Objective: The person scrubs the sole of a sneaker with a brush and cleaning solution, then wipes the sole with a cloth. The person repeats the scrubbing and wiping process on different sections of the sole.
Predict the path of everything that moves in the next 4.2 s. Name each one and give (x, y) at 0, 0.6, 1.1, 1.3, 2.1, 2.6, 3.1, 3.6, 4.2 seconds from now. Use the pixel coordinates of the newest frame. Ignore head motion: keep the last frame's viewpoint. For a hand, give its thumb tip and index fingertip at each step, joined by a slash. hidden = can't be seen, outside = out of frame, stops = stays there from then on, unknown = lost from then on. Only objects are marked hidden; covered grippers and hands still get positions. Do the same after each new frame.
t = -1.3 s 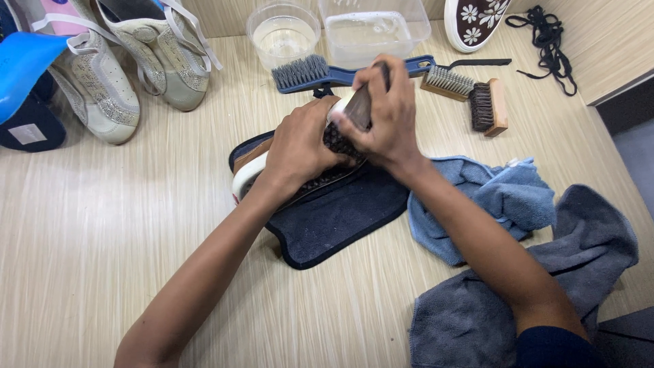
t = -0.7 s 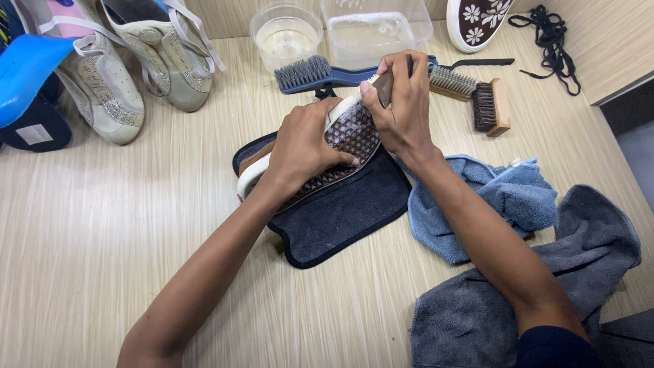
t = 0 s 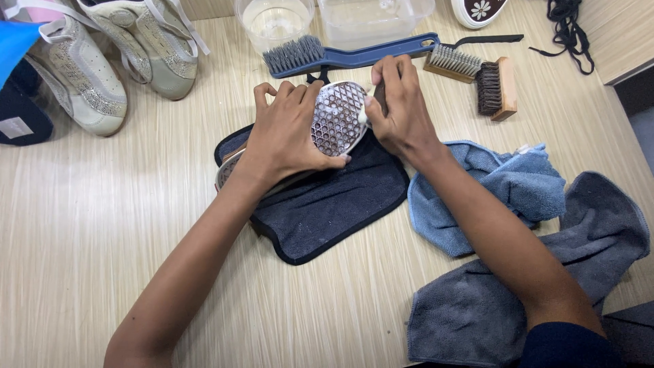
dark wooden brush with pale bristles: (376, 100) (363, 111) (381, 94) (377, 94) (369, 88) (373, 110) (375, 100) (364, 137) (356, 123)
left hand: (349, 165)/(320, 87) (340, 172)/(323, 75) (346, 169)/(322, 70) (345, 170)/(317, 67) (345, 172)/(325, 87) (352, 168)/(327, 88) (345, 167)/(319, 86) (351, 166)/(322, 90) (345, 179)/(335, 92)
right hand: (364, 105)/(374, 83) (354, 129)/(355, 90) (371, 112)/(368, 80) (365, 107)/(370, 80) (354, 100)/(364, 75) (373, 126)/(381, 105) (353, 108)/(370, 85) (349, 162)/(354, 135) (346, 148)/(348, 121)

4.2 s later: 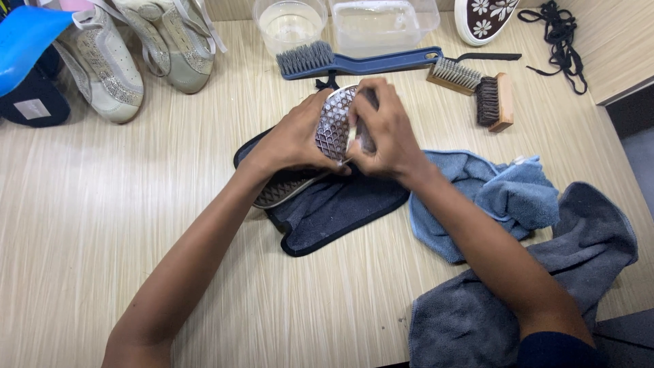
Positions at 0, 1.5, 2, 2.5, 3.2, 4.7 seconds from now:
sneaker with brown waffle sole: (312, 149) (327, 166) (334, 170) (334, 166) (331, 171) (326, 157)
dark wooden brush with pale bristles: (362, 123) (393, 82) (367, 103) (392, 86) (361, 104) (408, 96)
left hand: (348, 176)/(343, 94) (354, 165)/(364, 91) (355, 161)/(362, 104) (357, 159)/(361, 101) (357, 158)/(367, 121) (345, 153)/(350, 99)
right hand: (351, 146)/(355, 120) (365, 85)/(395, 55) (335, 119)/(353, 83) (365, 90)/(387, 68) (329, 121)/(352, 101) (395, 105)/(398, 97)

